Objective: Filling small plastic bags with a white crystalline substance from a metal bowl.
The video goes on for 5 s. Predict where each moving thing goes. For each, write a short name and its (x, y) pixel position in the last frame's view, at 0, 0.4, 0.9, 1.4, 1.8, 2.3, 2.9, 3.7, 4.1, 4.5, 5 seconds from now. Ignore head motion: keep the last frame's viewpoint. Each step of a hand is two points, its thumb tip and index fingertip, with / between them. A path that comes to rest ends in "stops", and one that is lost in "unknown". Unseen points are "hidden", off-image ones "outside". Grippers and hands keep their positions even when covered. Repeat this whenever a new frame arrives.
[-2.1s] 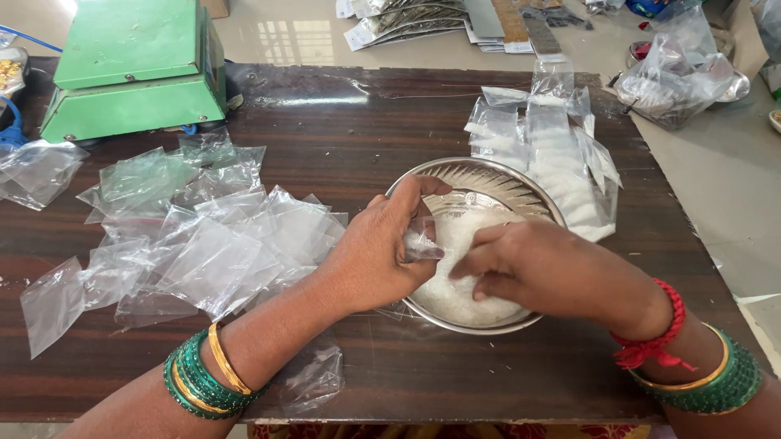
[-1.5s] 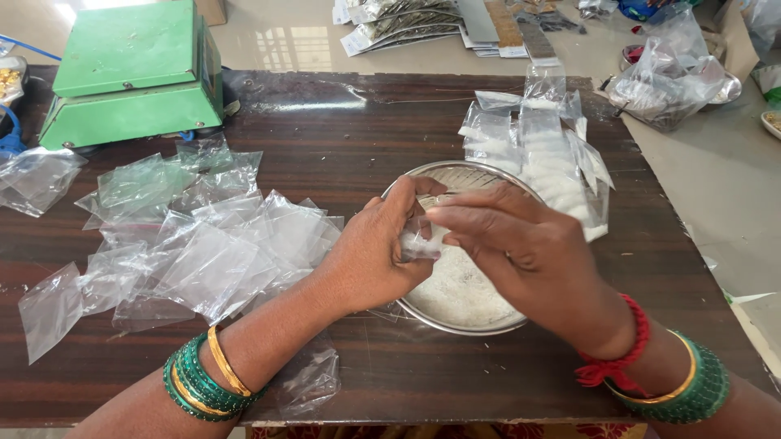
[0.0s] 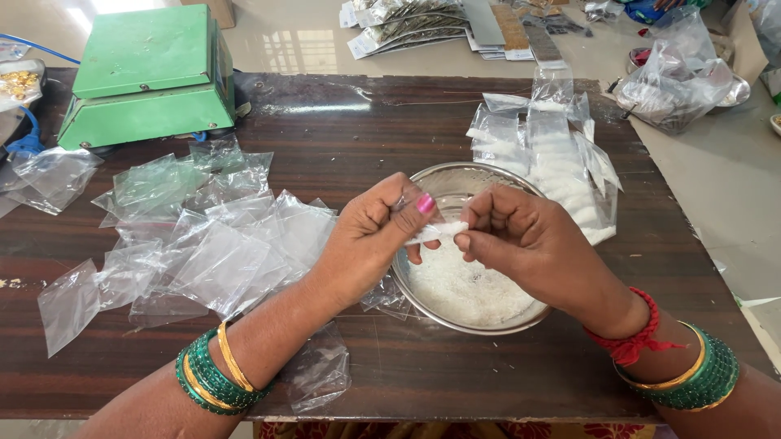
small clear plastic bag: (439, 226) (440, 236) (443, 219) (456, 235) (637, 115) (602, 149) stops
small clear plastic bag: (386, 293) (386, 293) (386, 293) (386, 293) (386, 293) (386, 293) (372, 291) (448, 225) (456, 223) (445, 238) (452, 216)
left hand: (426, 205)/(430, 222) (429, 211)/(435, 236) (444, 236)/(439, 197) (448, 257)/(445, 237) (338, 152)/(328, 138) (330, 207)/(341, 201) (376, 265)/(362, 249) (417, 199)/(397, 209) (428, 216)/(410, 227) (435, 242)/(426, 241) (440, 248)/(438, 240)
right hand: (464, 244)/(463, 233) (465, 240)/(467, 241) (466, 247)/(462, 253) (469, 256)/(467, 244) (651, 108)/(641, 104) (618, 123)/(619, 149) (675, 116)/(650, 107) (473, 238)/(461, 210) (488, 218)/(479, 184) (469, 260)/(462, 252) (459, 265)/(462, 251)

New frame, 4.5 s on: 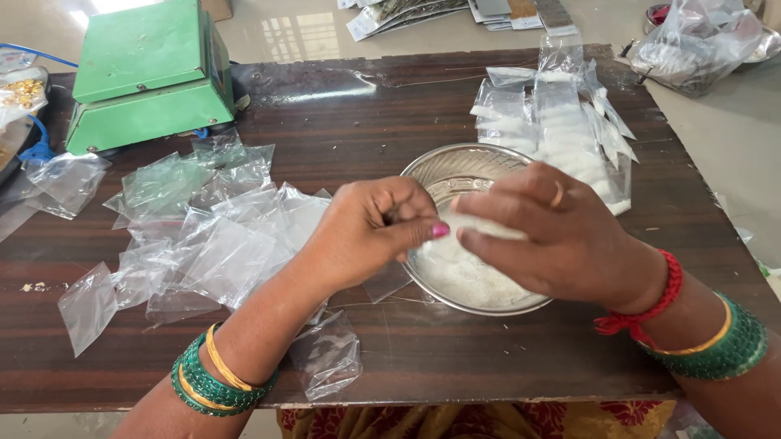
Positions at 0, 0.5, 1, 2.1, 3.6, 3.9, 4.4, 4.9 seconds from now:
small clear plastic bag: (444, 224) (450, 202) (443, 233) (417, 225) (408, 208) (413, 214) (415, 218) (419, 217)
left hand: (440, 228)/(431, 228) (445, 234)/(443, 226) (429, 265)/(472, 182) (440, 238)/(437, 154) (419, 178)/(432, 156) (452, 229)/(437, 154) (460, 248)/(440, 158) (460, 235)/(441, 169)
right hand: (475, 245)/(467, 238) (465, 250)/(468, 237) (471, 272)/(422, 260) (479, 286)/(463, 281) (475, 279)/(461, 252) (482, 283)/(459, 276) (486, 247)/(477, 240) (502, 191)/(471, 171)

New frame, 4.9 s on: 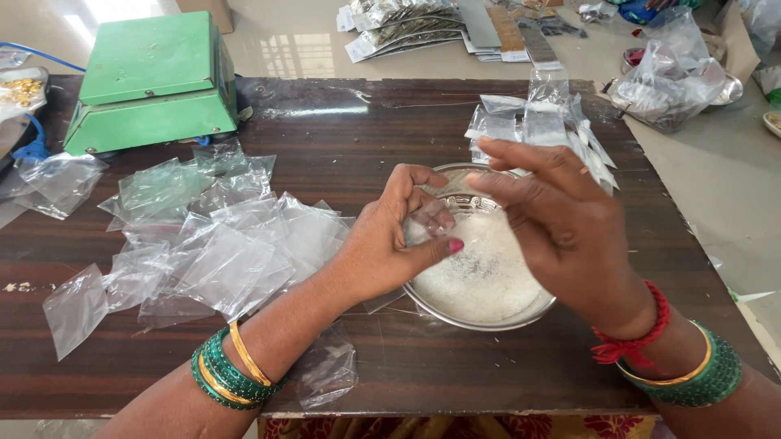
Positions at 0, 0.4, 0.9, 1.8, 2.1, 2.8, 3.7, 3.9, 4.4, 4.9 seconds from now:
small clear plastic bag: (423, 226) (441, 221) (465, 209) (462, 233) (455, 241) (625, 198) (612, 200) stops
small clear plastic bag: (384, 299) (384, 299) (384, 299) (384, 299) (384, 299) (389, 278) (453, 243) (454, 222) (448, 228) (437, 230)
left hand: (457, 245)/(441, 182) (433, 202)/(449, 216) (461, 237)/(456, 165) (449, 230)/(448, 224) (442, 218)/(438, 227) (372, 306)/(355, 261) (423, 241)/(416, 252) (411, 194)/(435, 230) (439, 246)/(406, 255) (421, 229)/(402, 238)
right hand: (500, 204)/(472, 184) (467, 254)/(450, 202) (472, 244)/(470, 227) (479, 235)/(484, 213) (472, 245)/(474, 231) (622, 186)/(637, 178) (475, 251)/(452, 205) (484, 218)/(474, 221) (472, 245)/(435, 233) (464, 289)/(464, 276)

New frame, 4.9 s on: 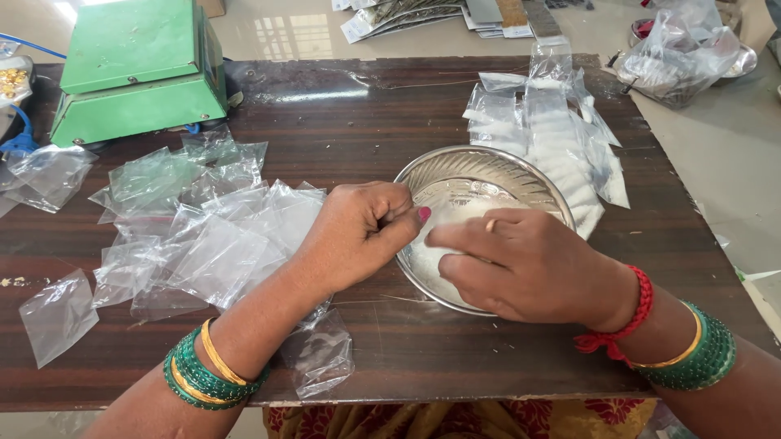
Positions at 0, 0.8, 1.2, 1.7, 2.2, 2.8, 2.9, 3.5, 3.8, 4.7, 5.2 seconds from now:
small clear plastic bag: (427, 219) (432, 233) (432, 232) (433, 242) (425, 235) (430, 236) (428, 236) (428, 229) (429, 230) (418, 233) (414, 221)
left hand: (413, 218)/(393, 229) (424, 234)/(401, 239) (426, 233)/(412, 234) (441, 267)/(470, 185) (436, 255)/(452, 184) (433, 259)/(450, 175) (435, 259)/(450, 176) (434, 257)/(447, 172) (433, 255)/(445, 171) (424, 254)/(442, 174) (444, 224)/(431, 166)
right hand: (457, 280)/(457, 267) (441, 264)/(442, 232) (459, 254)/(447, 244) (465, 270)/(434, 257) (517, 219)/(500, 210) (483, 293)/(457, 282) (483, 279)/(461, 272) (462, 228)/(448, 216) (453, 228)/(440, 204) (474, 217)/(461, 203) (481, 215)/(462, 197)

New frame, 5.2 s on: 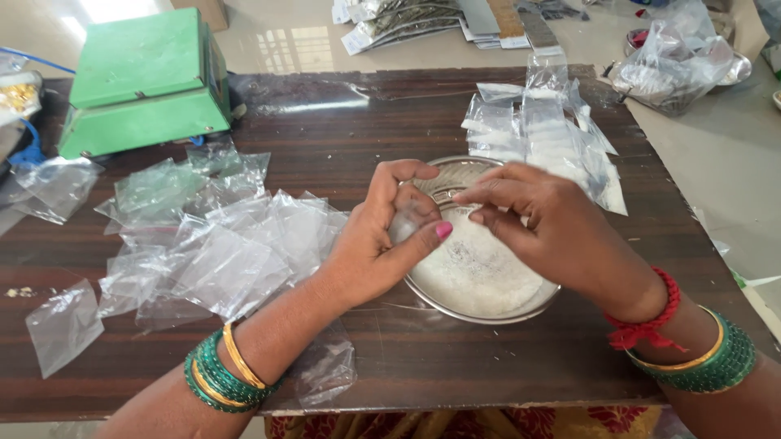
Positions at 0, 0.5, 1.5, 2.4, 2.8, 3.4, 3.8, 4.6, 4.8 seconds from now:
small clear plastic bag: (412, 226) (427, 249) (471, 224) (621, 163) stops
small clear plastic bag: hidden hidden hidden (321, 303) (327, 266) (385, 180) (452, 207) (434, 244) (435, 246)
left hand: (441, 228)/(428, 171) (416, 187)/(426, 164) (444, 229)/(430, 190) (319, 261)/(290, 233) (310, 252)/(302, 237) (359, 173)/(370, 180) (406, 191)/(434, 212) (439, 264)/(425, 266) (433, 251)/(417, 257)
right hand: (478, 218)/(459, 201) (440, 266)/(421, 220) (490, 206)/(482, 200) (648, 120)/(629, 102) (550, 153)/(534, 162) (472, 229)/(457, 157) (483, 216)/(477, 216) (450, 257)/(434, 250) (468, 268)/(467, 262)

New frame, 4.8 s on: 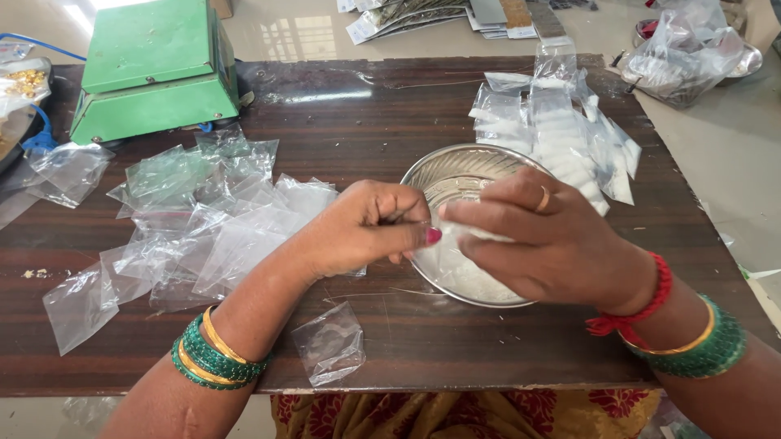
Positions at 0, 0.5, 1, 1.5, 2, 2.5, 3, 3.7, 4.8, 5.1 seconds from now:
small clear plastic bag: (437, 232) (443, 218) (427, 228) (421, 222) (422, 221) (427, 221) (420, 219) (425, 217) (444, 206) (454, 194)
left hand: (435, 237)/(419, 243) (457, 271)/(438, 193) (426, 252)/(456, 165) (433, 242)/(445, 158) (435, 246)/(442, 155) (438, 247)/(446, 154) (433, 243)/(433, 153) (437, 246)/(440, 154) (437, 220)/(439, 171) (425, 202)/(414, 192)
right hand: (469, 253)/(467, 247) (461, 248)/(434, 222) (468, 272)/(442, 247) (481, 286)/(472, 253) (489, 249)/(472, 235) (479, 217)/(456, 196) (491, 286)/(475, 273) (472, 209)/(445, 193) (464, 256)/(466, 199) (487, 202)/(492, 186)

